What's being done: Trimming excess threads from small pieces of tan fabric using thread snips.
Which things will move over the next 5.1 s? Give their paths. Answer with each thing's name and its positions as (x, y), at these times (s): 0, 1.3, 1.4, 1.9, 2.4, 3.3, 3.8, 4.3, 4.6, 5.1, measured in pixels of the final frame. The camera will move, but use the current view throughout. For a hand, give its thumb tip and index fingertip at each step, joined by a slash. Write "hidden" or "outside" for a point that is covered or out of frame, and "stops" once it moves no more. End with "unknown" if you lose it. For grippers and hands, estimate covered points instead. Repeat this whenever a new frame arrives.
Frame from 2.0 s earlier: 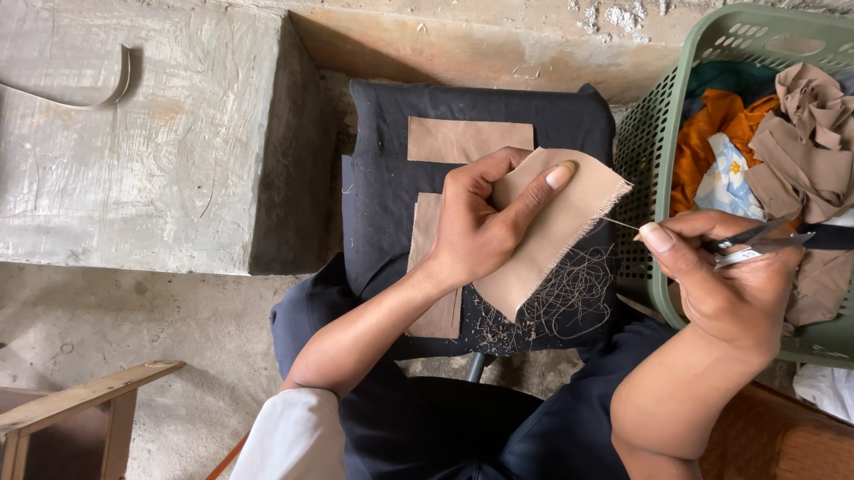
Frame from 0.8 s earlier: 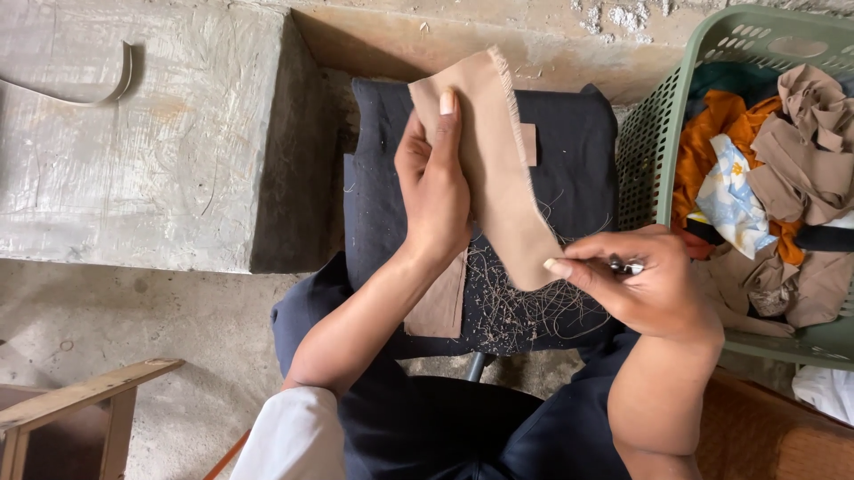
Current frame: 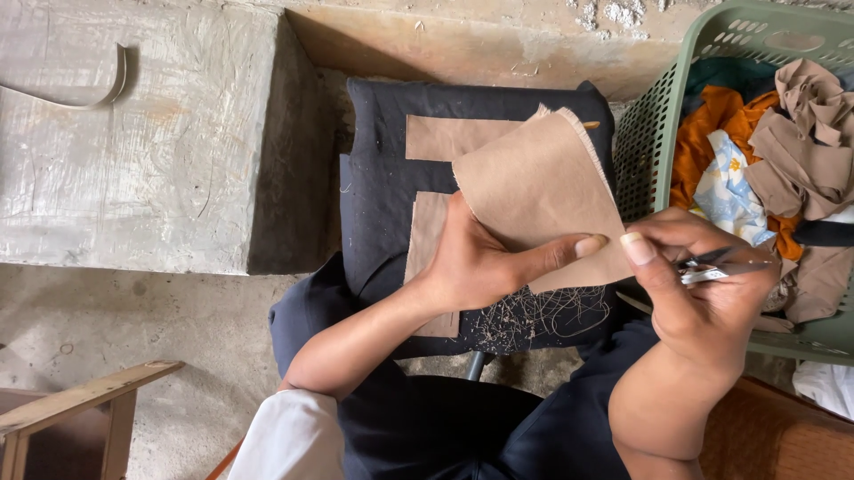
frayed tan fabric piece: (540, 184) (559, 207) (567, 204) (551, 220) (575, 216) (576, 200) (550, 187) (550, 238) (556, 236) (538, 215)
metal thread snips: (714, 267) (724, 261) (744, 260) (712, 267) (798, 262) (756, 258) (801, 264) (799, 254) (806, 253) (780, 265)
left hand: (587, 246)/(574, 212) (587, 270)/(571, 220) (590, 270)/(573, 225) (565, 200)/(532, 242) (573, 219)/(553, 248) (571, 193)/(538, 225) (540, 165)/(507, 219) (572, 218)/(592, 192) (567, 193)/(577, 181) (549, 178)/(560, 164)
right hand: (633, 236)/(633, 234) (645, 224)/(646, 233) (665, 220)/(658, 228) (630, 230)/(631, 239) (729, 207)/(719, 224) (677, 248)/(671, 255) (756, 237)/(746, 251) (765, 221)/(754, 236) (785, 215)/(768, 236) (829, 217)/(801, 235)

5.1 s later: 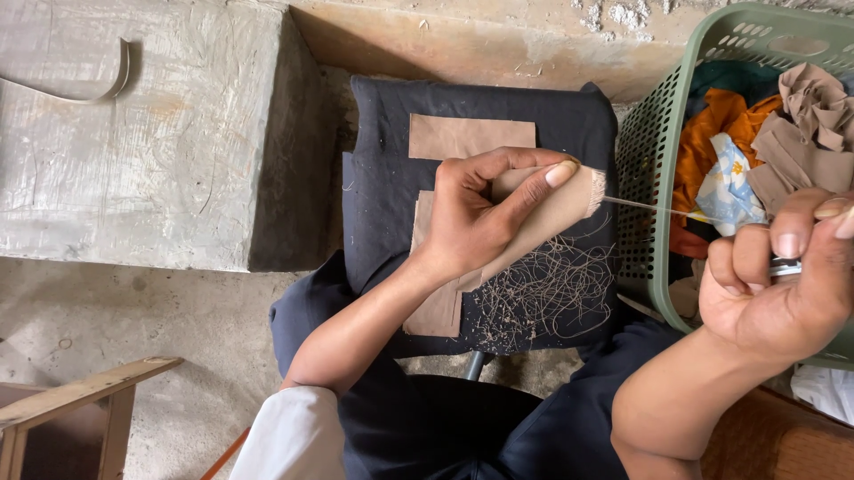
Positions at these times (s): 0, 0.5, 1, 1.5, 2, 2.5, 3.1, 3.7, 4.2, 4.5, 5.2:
frayed tan fabric piece: (547, 213) (547, 220) (558, 234) (551, 243) (545, 223) (556, 220) (485, 180) (513, 160) (547, 207) (565, 191) (542, 180)
metal thread snips: (787, 267) (805, 267) (661, 248) (678, 253) (696, 229) (649, 244) (625, 249) (735, 228) (743, 220) (736, 199) (717, 227)
left hand: (559, 177)/(569, 163) (567, 192)/(578, 184) (575, 203)/(584, 194) (579, 213)/(590, 191) (564, 189)/(568, 169) (563, 198)/(570, 175) (412, 84)/(404, 67) (391, 89)/(420, 104) (405, 125)/(520, 125) (446, 130)/(530, 140) (593, 216)/(591, 187)
right hand: (838, 219)/(809, 237) (846, 225)/(826, 237) (597, 237)/(602, 238) (620, 238)/(620, 247) (613, 242)/(630, 217) (565, 247)/(578, 226) (560, 276)/(566, 268) (642, 213)/(658, 196) (654, 200)/(660, 191) (674, 179)/(669, 181) (632, 209)/(631, 204)

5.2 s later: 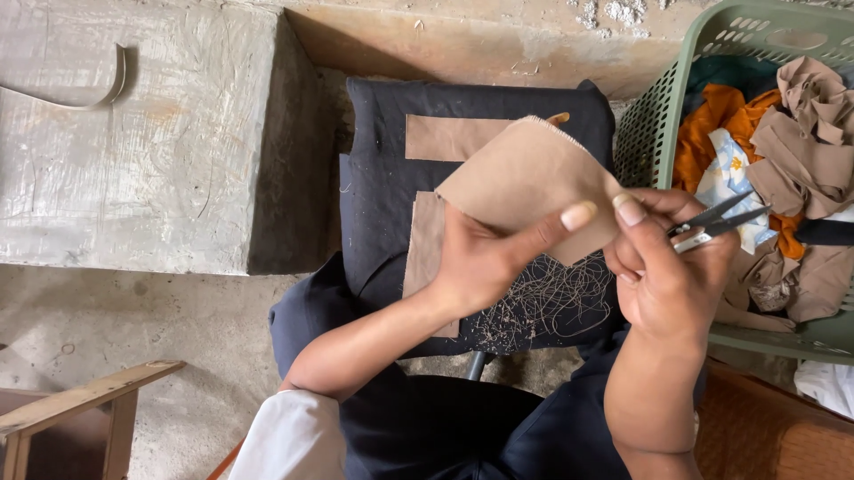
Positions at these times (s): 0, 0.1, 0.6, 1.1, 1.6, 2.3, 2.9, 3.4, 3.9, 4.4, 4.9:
frayed tan fabric piece: (534, 180) (525, 184) (526, 191) (534, 201) (540, 204) (542, 205) (545, 212) (547, 220) stops
metal thread snips: (710, 224) (703, 236) (726, 257) (721, 268) (736, 267) (718, 270) (709, 275) (709, 286) (710, 286) (711, 285) (764, 281)
left hand: (584, 216)/(582, 186) (583, 223)/(564, 152) (588, 240)/(551, 128) (588, 252)/(568, 145) (590, 254)/(579, 141) (601, 257)/(600, 157) (593, 269)/(605, 189) (594, 279)/(612, 179) (595, 279)/(611, 181) (594, 281)/(608, 189) (578, 287)/(586, 202)
right hand: (625, 208)/(624, 202) (620, 221)/(616, 214) (630, 234)/(634, 224) (633, 246)/(627, 244) (647, 235)/(649, 260) (630, 239)/(634, 248) (628, 260)/(620, 255) (625, 274)/(616, 281) (623, 275)/(615, 277) (623, 272)/(619, 275) (668, 264)/(662, 264)

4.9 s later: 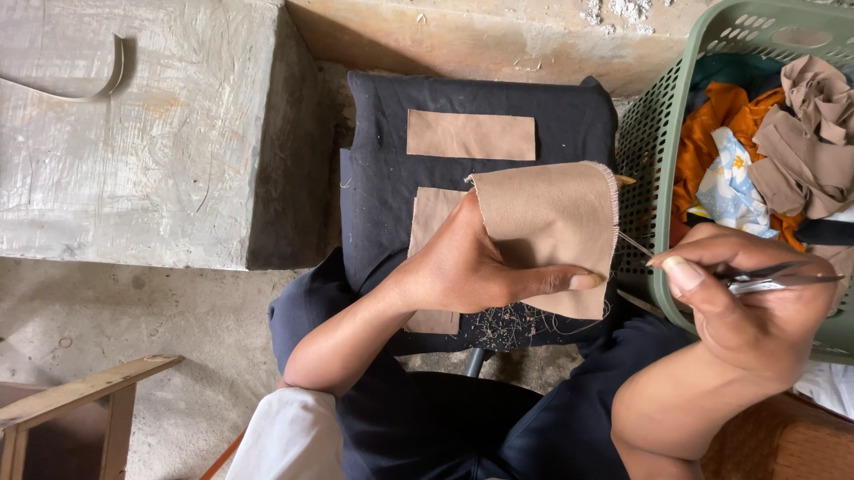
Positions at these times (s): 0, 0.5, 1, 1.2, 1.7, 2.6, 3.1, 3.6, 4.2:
frayed tan fabric piece: (554, 220) (565, 225) (572, 237) (575, 228) (543, 220) (537, 234) (522, 248) (504, 261) (530, 284)
metal thread snips: (771, 279) (813, 244) (715, 266) (725, 272) (716, 269) (692, 289) (626, 331) (660, 349) outside
left hand: (585, 283)/(594, 198) (581, 304)/(592, 205) (577, 318)/(585, 272) (591, 322)/(495, 264) (558, 183)/(514, 238) (536, 179)/(527, 228) (518, 203)/(528, 247) (495, 212)/(500, 249) (531, 266)/(491, 306)
right hand: (674, 261)/(668, 261) (758, 242)/(721, 188) (621, 258)/(629, 245) (627, 259)/(630, 259) (626, 256)/(622, 254) (617, 297)/(624, 265) (547, 333)/(550, 328) (592, 331)/(586, 343) outside

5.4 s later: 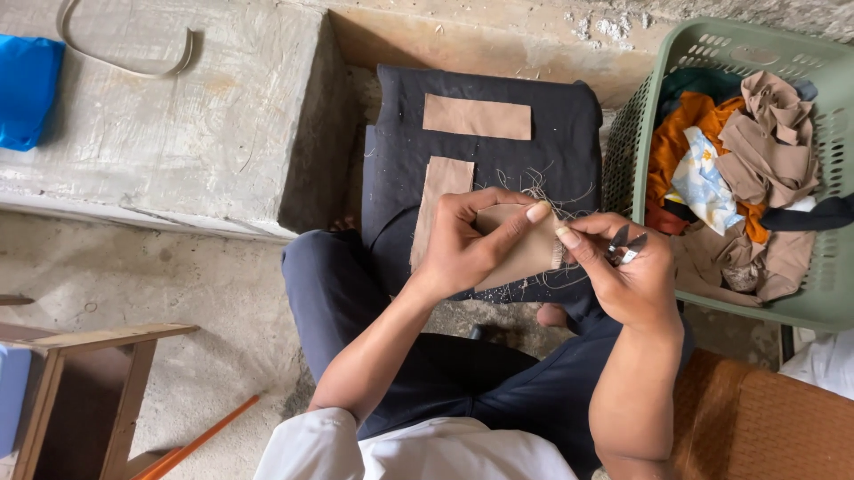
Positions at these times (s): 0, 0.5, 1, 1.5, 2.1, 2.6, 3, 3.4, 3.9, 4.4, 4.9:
frayed tan fabric piece: (523, 247) (511, 227) (506, 209) (508, 208) (507, 190) (518, 195) (518, 191) (520, 188) (520, 186) (527, 197) (511, 184)
metal thread snips: (622, 248) (643, 226) (571, 251) (588, 239) (628, 266) (666, 286) (681, 282) (669, 271) (695, 268) (667, 256) (638, 273)
left hand: (543, 213)/(543, 214) (520, 195)/(521, 192) (520, 131)/(519, 139) (440, 155)/(511, 181) (561, 259)/(533, 229) (558, 262)/(535, 216) (553, 265)/(534, 226) (556, 257)/(535, 234) (560, 241)/(527, 245) (563, 251)/(534, 246) (507, 173)/(510, 166)
right hand: (563, 234)/(567, 233) (588, 213)/(594, 200) (515, 264)/(533, 280) (529, 246)/(539, 255) (561, 257)/(566, 253) (596, 265)/(583, 266) (607, 262)/(595, 259) (592, 254)/(582, 256) (626, 240)/(626, 243) (587, 232)/(591, 234) (568, 269)/(569, 272)

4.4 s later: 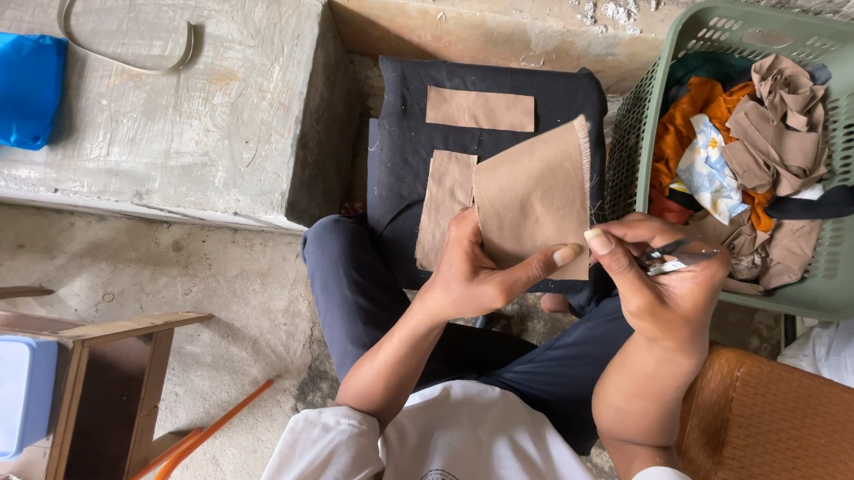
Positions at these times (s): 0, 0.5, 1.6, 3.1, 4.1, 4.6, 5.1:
frayed tan fabric piece: (536, 197) (521, 184) (546, 249) (519, 188) (494, 214) (485, 213) (519, 208)
metal thread snips: (671, 257) (642, 273) (670, 259) (620, 266) (754, 253) (701, 228) (620, 221)
left hand: (569, 252)/(542, 246) (518, 175)/(521, 167) (481, 144)/(489, 143) (531, 175)/(526, 184) (482, 173)/(494, 183) (478, 211)/(493, 192) (522, 246)/(515, 252)
right hand: (595, 232)/(598, 233) (574, 267)/(575, 270) (604, 241)/(607, 247) (558, 261)/(558, 274) (711, 231)/(712, 245) (653, 218)/(641, 206) (560, 207)/(566, 206)

